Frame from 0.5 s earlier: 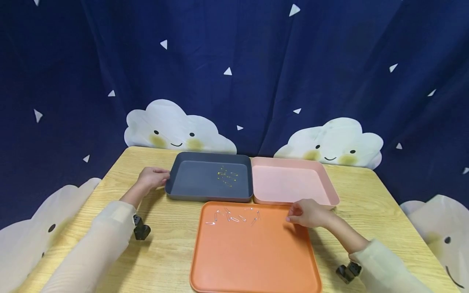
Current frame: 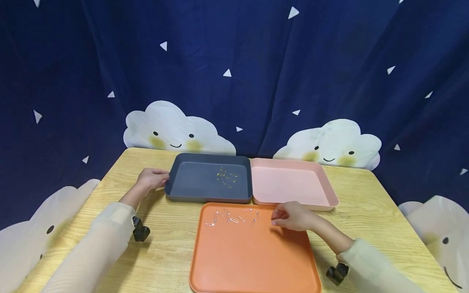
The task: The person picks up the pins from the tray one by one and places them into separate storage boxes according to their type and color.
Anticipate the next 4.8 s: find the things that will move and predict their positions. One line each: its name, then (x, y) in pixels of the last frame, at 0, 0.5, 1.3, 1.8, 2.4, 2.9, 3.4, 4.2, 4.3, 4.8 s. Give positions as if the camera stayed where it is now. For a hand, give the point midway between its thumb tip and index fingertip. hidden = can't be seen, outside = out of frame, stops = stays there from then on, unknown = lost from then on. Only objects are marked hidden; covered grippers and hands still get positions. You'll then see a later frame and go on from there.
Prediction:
small gold safety pin: hidden (265, 218) (267, 217) (265, 218) (261, 225) (256, 217) (253, 200) (237, 174) (236, 171) (226, 165)
right hand: (275, 223) (270, 223) (275, 223) (273, 223) (267, 225) (263, 215) (256, 199) (240, 176) (238, 173) (230, 166)

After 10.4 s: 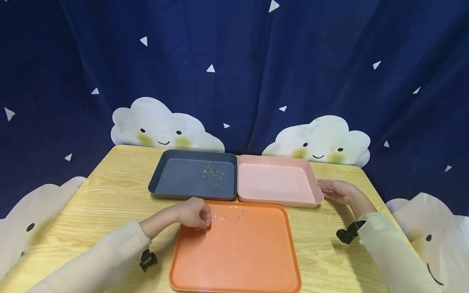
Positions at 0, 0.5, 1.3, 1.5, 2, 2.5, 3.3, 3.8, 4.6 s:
silver safety pin: (208, 225) (220, 215) (240, 190) (245, 187) (257, 176) (263, 179) (260, 185) stops
left hand: (207, 225) (219, 214) (241, 191) (247, 187) (261, 176) (266, 179) (262, 179) (248, 203) (229, 219)

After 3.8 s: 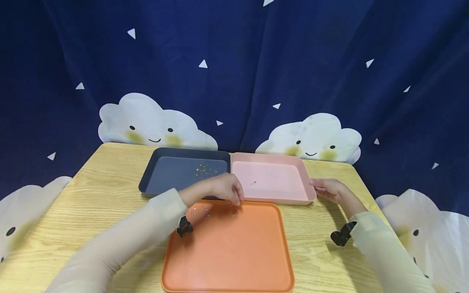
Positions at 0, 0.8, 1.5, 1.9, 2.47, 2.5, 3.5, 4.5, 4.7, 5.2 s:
silver safety pin: hidden (225, 216) (224, 216) (226, 217) (230, 218) (231, 217) (240, 195) (251, 174) (252, 171) (250, 176)
left hand: (242, 203) (222, 219) (219, 220) (224, 220) (231, 219) (231, 218) (241, 196) (254, 173) (254, 170) (250, 176)

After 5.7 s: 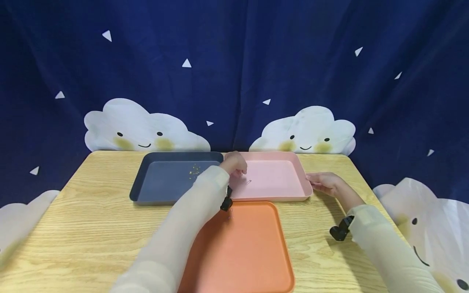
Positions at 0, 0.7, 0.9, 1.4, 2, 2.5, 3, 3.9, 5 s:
silver safety pin: hidden hidden hidden (231, 223) (236, 227) (240, 224) (238, 205) (244, 179) (249, 175)
left hand: (246, 171) (241, 205) (234, 217) (229, 224) (236, 227) (241, 223) (241, 204) (247, 179) (248, 171)

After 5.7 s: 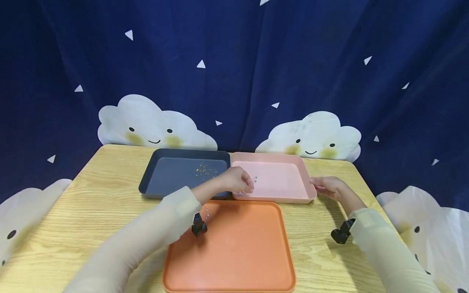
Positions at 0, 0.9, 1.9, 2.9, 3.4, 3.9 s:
silver safety pin: hidden (215, 215) (218, 223) (227, 212) (233, 207) (235, 198)
left hand: (253, 191) (211, 218) (220, 224) (230, 212) (235, 205) (238, 196)

